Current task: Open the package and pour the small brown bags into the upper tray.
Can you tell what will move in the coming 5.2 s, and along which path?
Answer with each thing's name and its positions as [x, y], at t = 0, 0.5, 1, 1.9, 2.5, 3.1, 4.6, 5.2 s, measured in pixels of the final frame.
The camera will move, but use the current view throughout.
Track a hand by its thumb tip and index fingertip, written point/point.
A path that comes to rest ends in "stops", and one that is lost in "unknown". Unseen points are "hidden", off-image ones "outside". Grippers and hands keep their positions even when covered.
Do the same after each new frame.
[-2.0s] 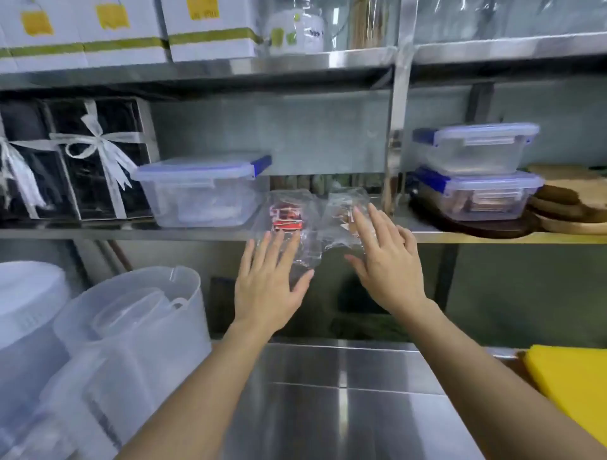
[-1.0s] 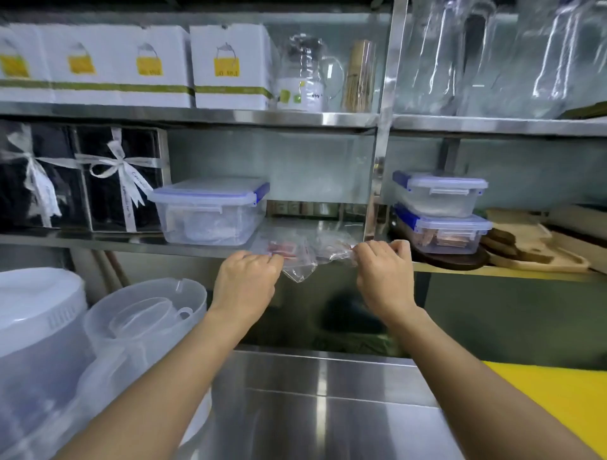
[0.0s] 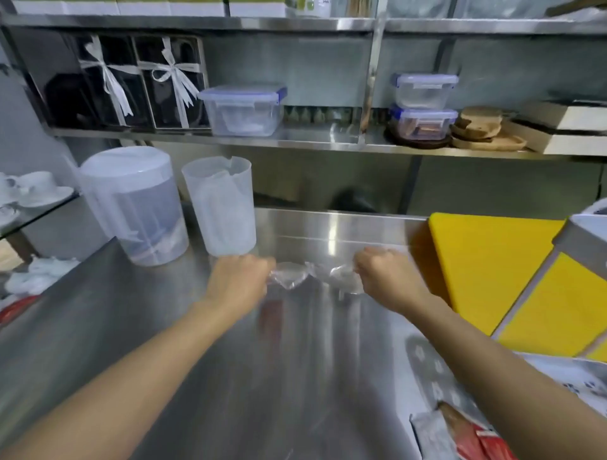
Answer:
clear plastic bag of red sachets: [285, 276] [272, 387] [271, 406] stops
clear plastic bag for brown sachets: [339, 277] [344, 376] [350, 396] [372, 381] [369, 389] [333, 407] [355, 396] [344, 384]
bunch of brown and white sachets: [349, 294] [345, 354] [350, 371] [382, 344] [387, 366] [354, 373] [416, 364] [414, 386]
left hand: [258, 274]/[267, 269] outside [310, 433]/[304, 414] [390, 380]/[390, 371] [361, 411]/[340, 380] [293, 415]/[275, 380] [324, 370]/[312, 343] [271, 376]/[261, 346]
right hand: [362, 271]/[362, 271] [363, 448]/[360, 448] outside/[354, 449] [370, 383]/[369, 377] [372, 398]/[385, 362] [357, 404]/[353, 370] [355, 391]/[360, 356] [321, 446]/[319, 437]

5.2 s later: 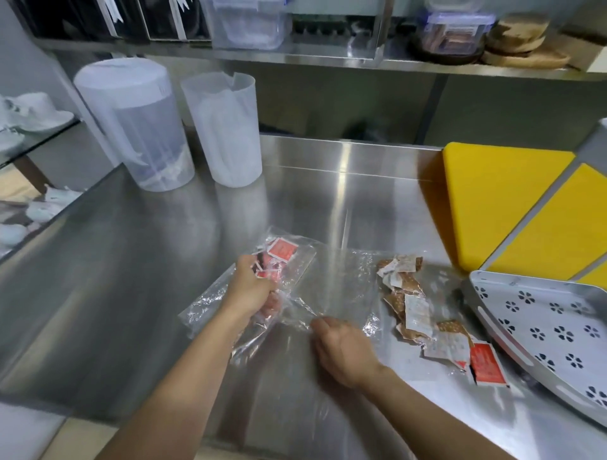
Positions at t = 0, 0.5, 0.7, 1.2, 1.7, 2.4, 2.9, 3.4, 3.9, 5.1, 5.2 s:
clear plastic bag for brown sachets: [341, 294] [402, 263] [395, 255] [354, 220] [388, 169] [372, 199] [415, 204] [484, 114] outside outside outside
bunch of brown and white sachets: [406, 296] [422, 294] [418, 287] [365, 271] [461, 224] [452, 257] [469, 252] [576, 196] outside outside outside
left hand: [274, 286]/[265, 261] [406, 226]/[400, 142] [385, 157]/[387, 159] [339, 117]/[336, 115] [278, 92]/[263, 84] [287, 146]/[276, 147] [501, 175]/[499, 126] outside unknown
right hand: [318, 342]/[316, 336] [378, 214]/[372, 225] [389, 195]/[383, 200] [421, 247]/[420, 245] [515, 115]/[508, 113] [491, 157]/[484, 162] [510, 143]/[504, 146] outside outside outside outside

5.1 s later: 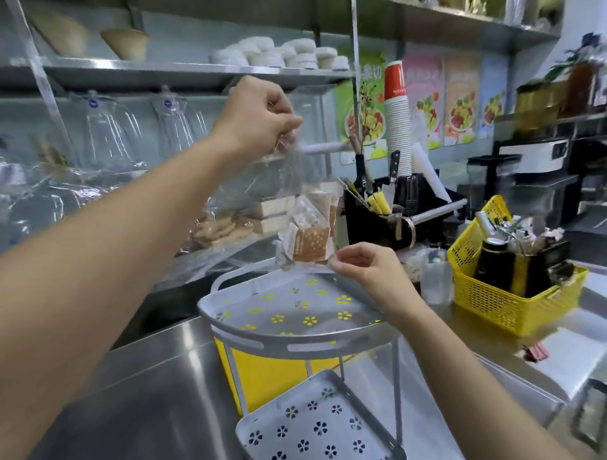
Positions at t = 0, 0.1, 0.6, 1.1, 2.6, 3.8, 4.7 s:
clear plastic bag for brown sachets: [256, 209] [259, 204] [281, 243] [268, 286] [276, 272] [283, 261] [276, 219]
bunch of brown and white sachets: [309, 232] [315, 222] [334, 244] [321, 255] [314, 255] [297, 291] [288, 294]
left hand: [297, 123]/[292, 129] [302, 106]/[296, 113] [256, 176]/[255, 175] [232, 235]/[231, 237] [240, 244]/[238, 243] [233, 257]/[224, 253] [221, 226]/[215, 226]
right hand: [327, 263]/[331, 259] [330, 262]/[332, 257] [376, 251]/[379, 250] [362, 215]/[362, 214] [349, 227]/[346, 231] [344, 238]/[340, 242] [336, 205]/[336, 205]

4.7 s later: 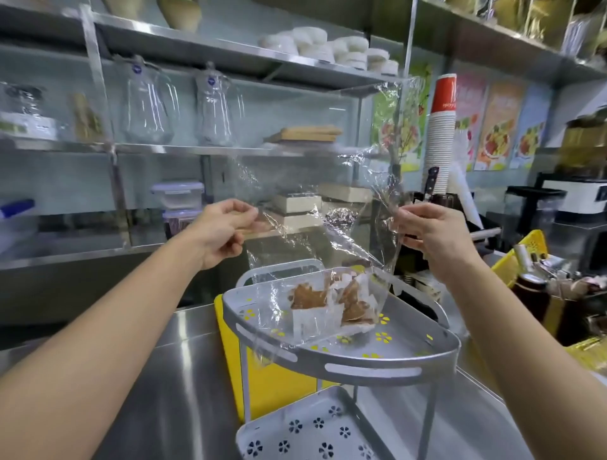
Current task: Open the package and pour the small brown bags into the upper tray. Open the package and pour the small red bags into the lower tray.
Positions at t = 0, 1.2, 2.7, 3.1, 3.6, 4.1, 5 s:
clear plastic bag for brown sachets: [322, 218] [49, 283] outside stops
left hand: [260, 217]/[254, 215] outside outside outside outside outside outside
right hand: [392, 213]/[393, 213] [189, 261]/[193, 248] outside outside outside outside outside

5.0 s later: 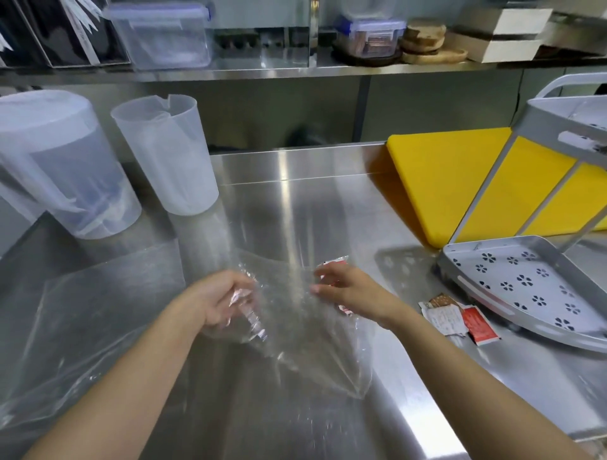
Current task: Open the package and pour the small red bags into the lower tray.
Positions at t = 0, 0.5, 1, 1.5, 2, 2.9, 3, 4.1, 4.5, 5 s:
clear plastic bag of red sachets: [303, 318] [314, 258] [344, 221] [362, 261] [334, 229] [440, 52] [460, 41] [562, 260] [570, 273] [555, 276]
left hand: [253, 288]/[255, 290] [255, 185]/[226, 190] [375, 130]/[365, 137] [361, 195]/[356, 142] [435, 166]/[429, 164] outside outside [537, 261]/[563, 257] [532, 245]/[548, 244] [495, 242]/[494, 238]
right hand: [308, 289]/[309, 275] [354, 270]/[337, 267] [395, 230]/[384, 223] [415, 209]/[413, 212] [431, 179]/[441, 170] [458, 195]/[453, 188] [475, 188]/[471, 181] [548, 295]/[575, 317] outside outside

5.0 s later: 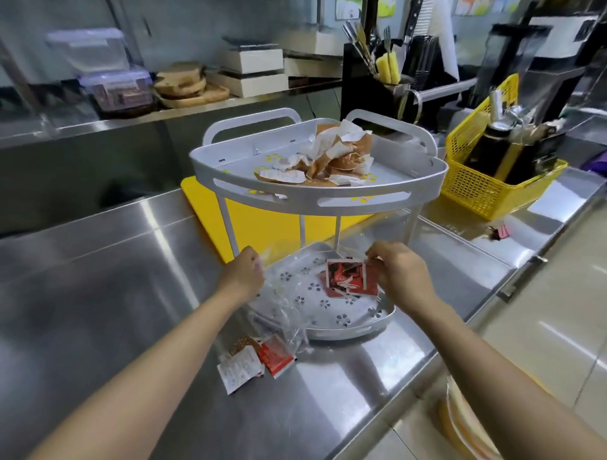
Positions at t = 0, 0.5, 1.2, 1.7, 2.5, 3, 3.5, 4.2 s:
clear plastic bag of red sachets: [313, 285] [296, 287] [301, 279] [302, 305] [301, 292] [295, 269] [299, 243] [310, 279]
left hand: [263, 270]/[260, 266] [278, 246]/[285, 245] [269, 237]/[269, 243] [285, 301]/[283, 305] [251, 263]/[252, 264] [223, 236]/[235, 228] [221, 209]/[228, 202] [329, 327]/[277, 291]
right hand: [374, 260]/[373, 256] [355, 251]/[354, 254] [343, 228]/[338, 232] [347, 313]/[366, 305] [356, 268]/[360, 256] [359, 242]/[365, 231] [374, 219]/[371, 221] [377, 275]/[375, 277]

